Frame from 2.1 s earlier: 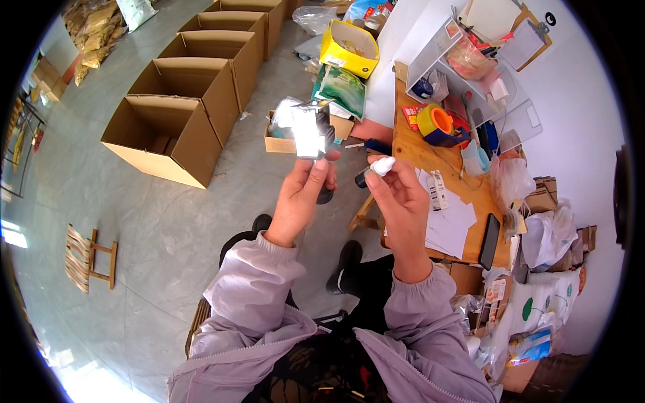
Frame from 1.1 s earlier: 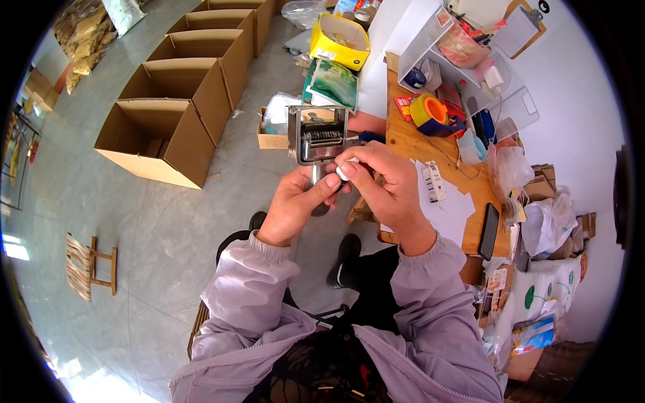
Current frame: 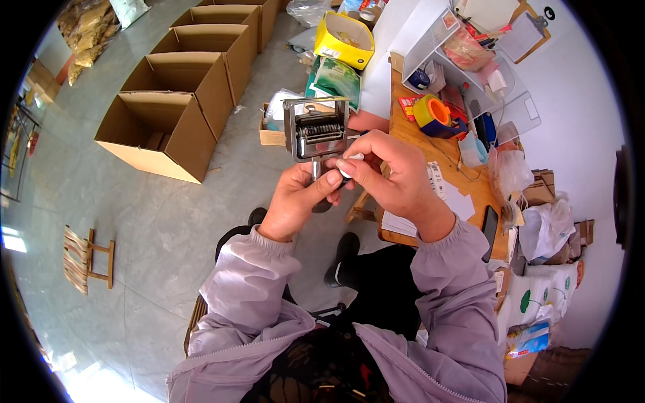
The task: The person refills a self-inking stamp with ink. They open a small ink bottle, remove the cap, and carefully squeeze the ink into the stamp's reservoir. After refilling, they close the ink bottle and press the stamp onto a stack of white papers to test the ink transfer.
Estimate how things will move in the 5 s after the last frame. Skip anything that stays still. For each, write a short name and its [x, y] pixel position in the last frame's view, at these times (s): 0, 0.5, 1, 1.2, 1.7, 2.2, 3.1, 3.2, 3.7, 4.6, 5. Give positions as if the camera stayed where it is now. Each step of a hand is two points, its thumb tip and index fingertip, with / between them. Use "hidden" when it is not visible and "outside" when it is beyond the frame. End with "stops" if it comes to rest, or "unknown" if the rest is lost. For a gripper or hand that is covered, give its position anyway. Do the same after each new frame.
metal self-inking stamp: [316, 133] [305, 129] [306, 130] [305, 131] [286, 132] [291, 135] [290, 140] [293, 140] [294, 136] [314, 145] [339, 147]
small ink bottle with white cap: [347, 168] [339, 156] [341, 154] [344, 154] [319, 154] [326, 162] [330, 172] [332, 171] [337, 161] [362, 168] [442, 149]
left hand: [336, 174]/[347, 166] [338, 169]/[334, 150] [342, 170]/[335, 146] [342, 172]/[336, 145] [325, 168]/[323, 150] [321, 178]/[324, 169] [322, 189]/[323, 171] [323, 188]/[324, 170] [331, 177]/[330, 165] [349, 184]/[345, 166] [368, 187]/[367, 166]
right hand: [346, 164]/[354, 163] [354, 145]/[370, 154] [351, 142]/[366, 150] [353, 134]/[372, 147] [331, 150]/[349, 160] [334, 174]/[354, 164] [342, 191]/[355, 177] [343, 190]/[356, 176] [341, 168]/[359, 171] [371, 179]/[376, 163] [437, 149]/[444, 148]

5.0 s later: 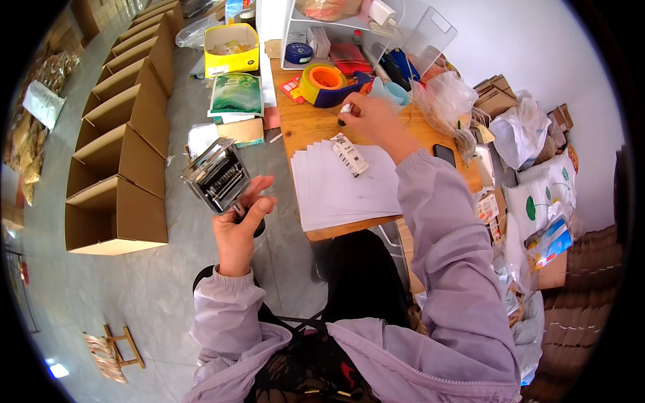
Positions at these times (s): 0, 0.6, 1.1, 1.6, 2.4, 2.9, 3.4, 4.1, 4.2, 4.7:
metal self-inking stamp: [220, 179] [217, 168] [211, 153] [214, 149] [232, 153] [198, 159] [155, 176] [151, 178] stops
dark ink bottle with yellow cap: hidden hidden hidden [459, 68] [402, 82] [250, 156] [204, 148] [194, 150] [198, 148] [193, 149]
left hand: [264, 202]/[257, 180] [257, 182]/[251, 166] [248, 164]/[241, 154] [250, 162]/[244, 150] [270, 172]/[270, 159] [239, 180]/[240, 158] [203, 184]/[194, 161] unknown
right hand: [341, 117]/[350, 111] [457, 65]/[456, 64] [448, 67]/[449, 67] [469, 59]/[469, 59] [435, 63]/[429, 56] [275, 109]/[263, 103] [207, 114]/[201, 94] [204, 142]/[203, 118] stops

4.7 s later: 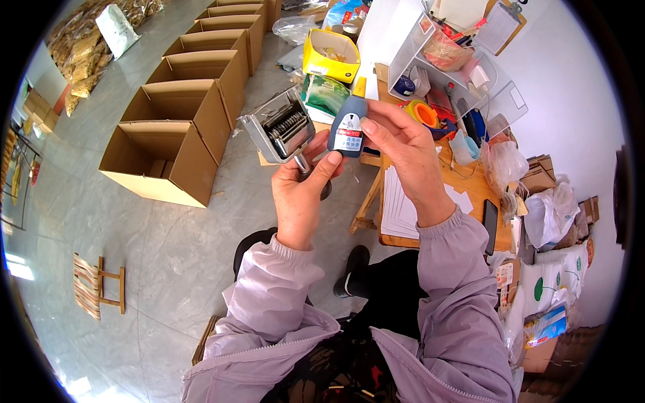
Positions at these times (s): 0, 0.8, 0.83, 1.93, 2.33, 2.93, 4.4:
metal self-inking stamp: [281, 129] [280, 128] [281, 128] [331, 138] [324, 137] [346, 144] [335, 142]
small white ink carton: [429, 184] [429, 184] [429, 184] [429, 184] [429, 184] [429, 184] [364, 160]
dark ink bottle with yellow cap: [349, 124] [349, 125] [349, 125] [384, 149] [376, 148] [461, 158] hidden
right hand: [371, 122]/[363, 103] [371, 123]/[363, 104] [371, 123]/[363, 105] [397, 167]/[393, 148] [393, 163]/[387, 144] [451, 162]/[459, 153] [441, 148]/[447, 138]

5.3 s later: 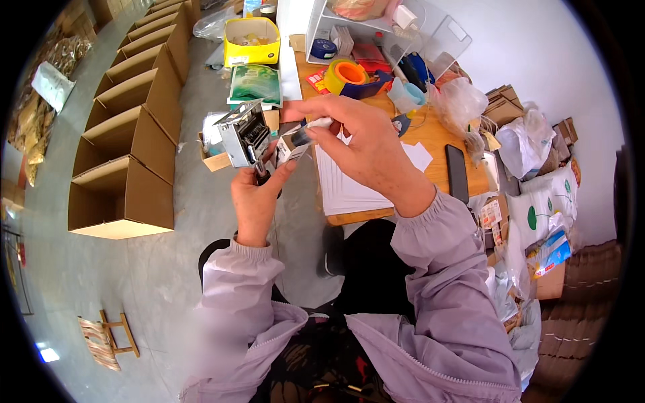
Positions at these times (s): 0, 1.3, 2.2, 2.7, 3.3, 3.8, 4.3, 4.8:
metal self-inking stamp: [245, 137] [255, 138] [262, 140] [267, 141] [264, 138] [254, 138] [247, 140] [237, 144]
small white ink carton: [291, 144] [300, 153] [306, 154] [304, 158] [307, 151] [303, 150] [295, 147] [267, 154]
left hand: [291, 166]/[275, 144] [298, 169]/[287, 146] [301, 172]/[291, 151] [303, 173]/[293, 150] [302, 169]/[290, 148] [299, 168]/[287, 143] [294, 166]/[278, 143] [278, 170]/[267, 151]
right hand: [316, 132]/[310, 112] [311, 148]/[318, 138] [321, 158]/[316, 144] [322, 157]/[314, 149] [324, 151]/[310, 137] [311, 154]/[300, 132] [301, 148]/[294, 127] [282, 162]/[279, 134]

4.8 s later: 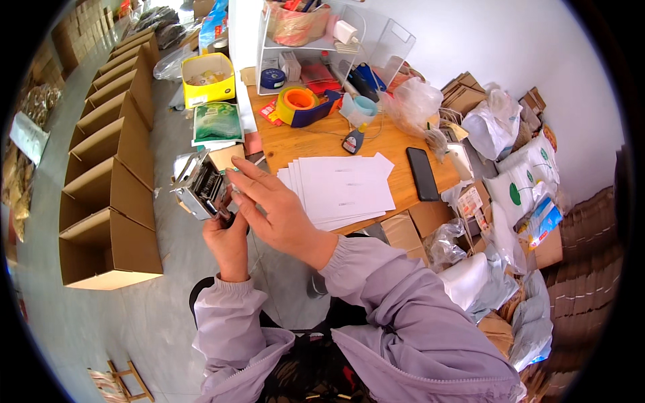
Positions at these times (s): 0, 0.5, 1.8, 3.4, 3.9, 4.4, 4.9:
metal self-inking stamp: [202, 188] [219, 196] [204, 176] [204, 179] [204, 180] [204, 180] [215, 177]
small white ink carton: [231, 193] [364, 105] [405, 74] [408, 69] [404, 73] hidden hidden
left hand: [243, 206]/[230, 190] [257, 206]/[248, 189] [237, 181]/[232, 172] [240, 184]/[234, 175] unknown
right hand: [241, 201]/[235, 176] [374, 105]/[379, 86] [398, 75]/[399, 75] [415, 60]/[410, 59] [410, 72]/[404, 65] [419, 60]/[420, 63] [353, 148]/[360, 137]

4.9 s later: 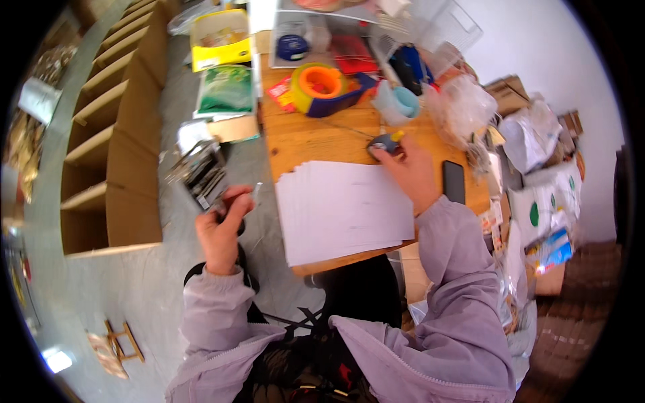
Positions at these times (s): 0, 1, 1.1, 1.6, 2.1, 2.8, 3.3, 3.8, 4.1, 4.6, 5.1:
metal self-inking stamp: [203, 178] [135, 247] [132, 248] [124, 249] [121, 247] [125, 245] stops
dark ink bottle with yellow cap: [384, 145] [164, 256] [162, 259] [161, 263] [154, 263] stops
left hand: [242, 199]/[243, 192] [175, 263]/[161, 236] [170, 267]/[159, 238] [161, 269]/[156, 239] [157, 265]/[153, 236] [161, 263]/[158, 236] stops
right hand: [381, 155]/[392, 142] [136, 247]/[164, 239] [132, 249]/[160, 240] [133, 259]/[155, 245] [137, 265]/[141, 252] [134, 272]/[139, 256] [133, 265]/[136, 255] [137, 262]/[142, 248] [136, 270]/[141, 253] [135, 266]/[141, 252] [136, 257]/[138, 245]

